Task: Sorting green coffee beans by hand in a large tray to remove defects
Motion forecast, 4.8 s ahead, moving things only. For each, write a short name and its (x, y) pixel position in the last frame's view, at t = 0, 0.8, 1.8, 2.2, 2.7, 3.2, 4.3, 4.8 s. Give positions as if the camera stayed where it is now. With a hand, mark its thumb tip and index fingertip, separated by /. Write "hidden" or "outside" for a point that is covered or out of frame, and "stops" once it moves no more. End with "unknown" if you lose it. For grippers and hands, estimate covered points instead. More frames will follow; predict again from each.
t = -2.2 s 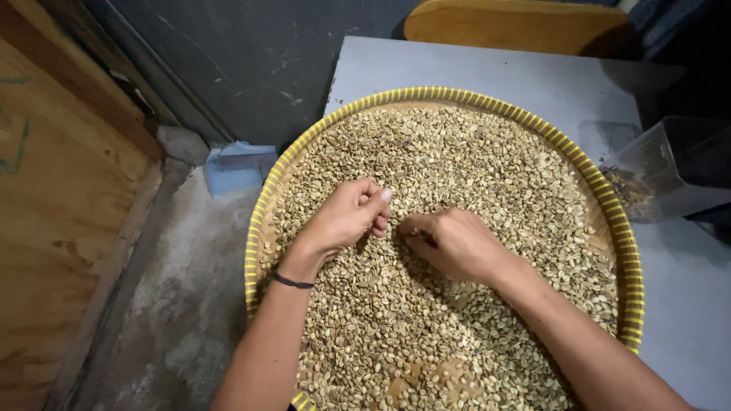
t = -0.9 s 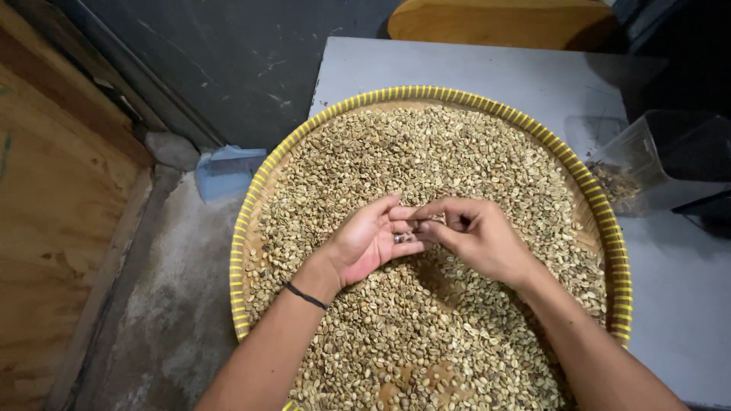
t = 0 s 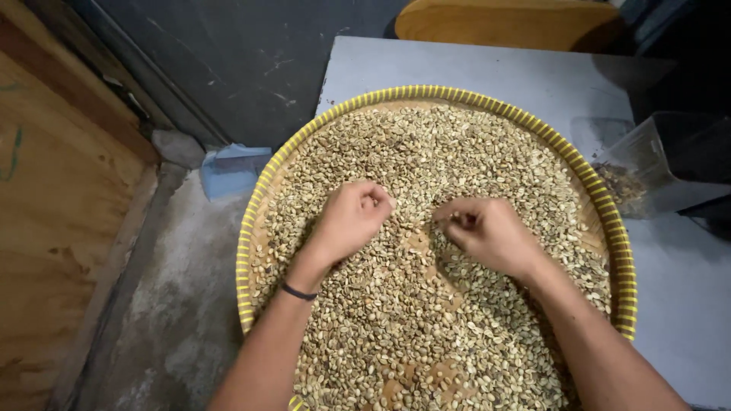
left hand: (390, 207)/(395, 211) (405, 252)/(406, 254) (417, 245)/(427, 245) (415, 241)/(417, 238) (385, 217)/(394, 213) (374, 194)/(367, 192) (396, 224)/(404, 223) (399, 212)/(399, 220)
right hand: (447, 236)/(431, 226) (469, 209)/(464, 206) (448, 235)/(448, 238) (477, 202)/(480, 202) (444, 238)/(433, 239) (444, 229)/(430, 221) (456, 224)/(446, 218) (437, 255)/(430, 252)

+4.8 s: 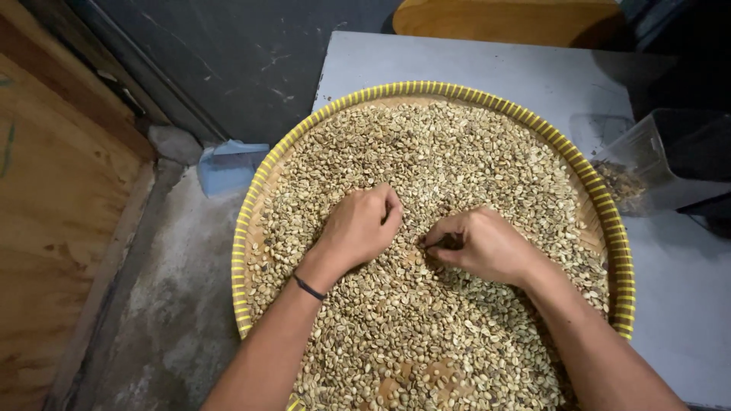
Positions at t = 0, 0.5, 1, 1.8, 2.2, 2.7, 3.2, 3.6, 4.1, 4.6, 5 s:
left hand: (395, 210)/(394, 218) (396, 220)/(407, 225) (395, 256)/(396, 257) (393, 209)/(389, 231) (386, 210)/(391, 216) (394, 243)/(405, 242) (398, 242)/(404, 242) (404, 244)/(406, 247) (389, 224)/(385, 232) (398, 224)/(402, 233) (403, 205)/(412, 213)
right hand: (433, 254)/(426, 250) (460, 221)/(450, 221) (445, 239)/(439, 249) (434, 261)/(433, 254) (438, 246)/(438, 244) (445, 224)/(430, 238) (448, 219)/(440, 237) (451, 217)/(454, 246) (425, 239)/(414, 237) (409, 254)/(405, 247) (434, 223)/(432, 224)

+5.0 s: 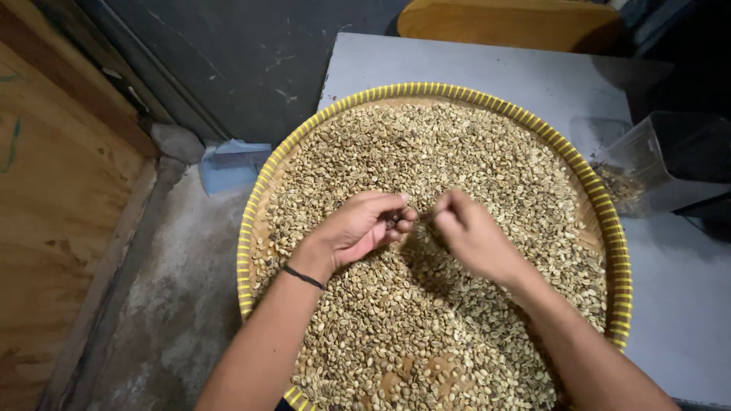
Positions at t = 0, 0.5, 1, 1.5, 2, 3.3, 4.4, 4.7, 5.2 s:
small bunch of dark defective coffee beans: (392, 219) (404, 212) (449, 225) (474, 221) hidden hidden hidden hidden hidden
heap of green coffee beans: (434, 257) (434, 257) (434, 257) (434, 257) (439, 243) (433, 253) stops
left hand: (408, 202)/(415, 210) (383, 168)/(426, 182) (446, 187)/(466, 179) (446, 173)/(439, 130) (467, 252)/(462, 193) (387, 203)/(395, 159) (402, 206)/(425, 202) (401, 207)/(420, 203) (382, 188)/(340, 157)
right hand: (437, 221)/(435, 222) (474, 192)/(454, 188) (473, 183)/(440, 198) (467, 189)/(453, 208) (674, 103)/(668, 131) (419, 269)/(453, 216) (449, 236)/(444, 236) (452, 227)/(448, 227) (481, 204)/(478, 195)

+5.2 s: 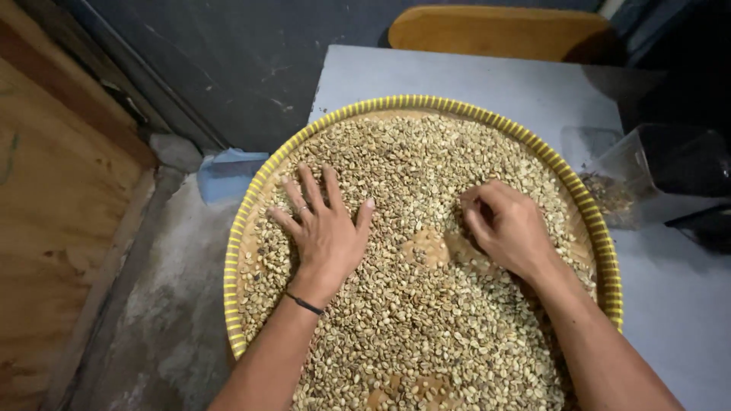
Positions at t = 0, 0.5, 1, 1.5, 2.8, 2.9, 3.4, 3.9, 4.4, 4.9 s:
heap of green coffee beans: (418, 268) (409, 272) (401, 271) (401, 281) (409, 248) (407, 249) (407, 261) (407, 273) stops
left hand: (367, 202)/(326, 170) (341, 233)/(305, 196) (308, 223)/(289, 197) (323, 249)/(300, 214) (479, 248)/(436, 197) (492, 252)/(450, 203) (471, 255)/(467, 225) (354, 226)/(364, 229) (375, 246)/(380, 243) (379, 244)/(390, 242)
right hand: (469, 215)/(465, 207) (424, 262)/(422, 253) (329, 359)/(298, 311) (400, 248)/(387, 208) (466, 193)/(458, 184) (470, 190)/(461, 183) (471, 197)/(457, 186) (406, 239)/(399, 237) (404, 248)/(401, 241) (411, 258)/(412, 246)

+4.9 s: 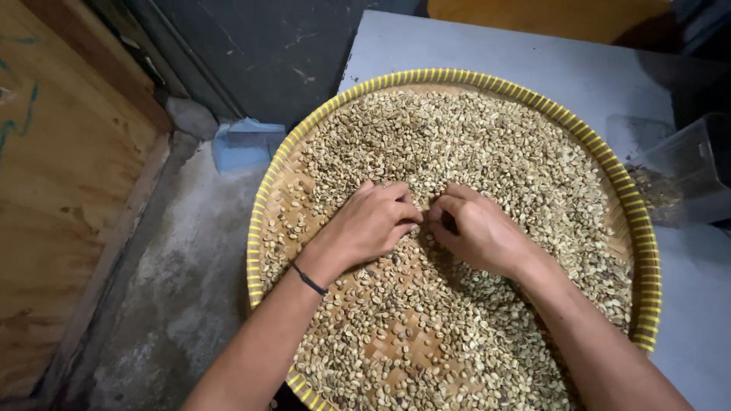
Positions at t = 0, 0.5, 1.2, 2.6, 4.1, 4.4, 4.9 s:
left hand: (410, 223)/(420, 221) (412, 228)/(414, 222) (403, 196)/(404, 197) (382, 209)/(381, 211) (373, 254)/(378, 249) (366, 234)/(372, 238) (339, 212)/(353, 209)
right hand: (437, 241)/(440, 229) (437, 238)/(438, 230) (439, 234)/(439, 226) (419, 249)/(409, 239) (402, 273)/(400, 267) (412, 266)/(412, 259) (414, 262)/(406, 259)

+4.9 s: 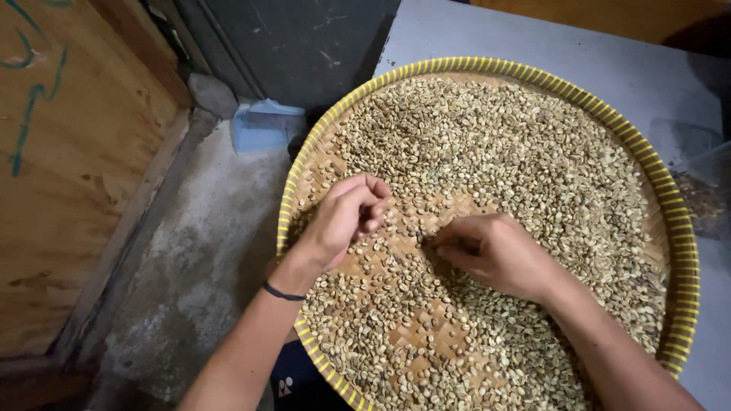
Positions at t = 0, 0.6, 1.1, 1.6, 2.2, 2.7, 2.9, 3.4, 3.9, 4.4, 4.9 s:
left hand: (376, 197)/(390, 194) (381, 225)/(396, 220) (386, 224)/(387, 227) (385, 224)/(385, 222) (388, 195)/(386, 210) (437, 244)/(444, 246) (450, 275)/(457, 273) (454, 259)/(447, 262) (461, 212)/(463, 224) (461, 248)/(471, 251) (465, 251)/(462, 252)
right hand: (447, 254)/(439, 250) (458, 237)/(453, 234) (456, 221)/(428, 226) (411, 228)/(405, 216) (413, 221)/(416, 214) (508, 221)/(498, 226) (525, 219)/(515, 240) (507, 253)/(494, 247) (494, 252)/(492, 248) (519, 223)/(515, 227) (533, 235)/(511, 247)

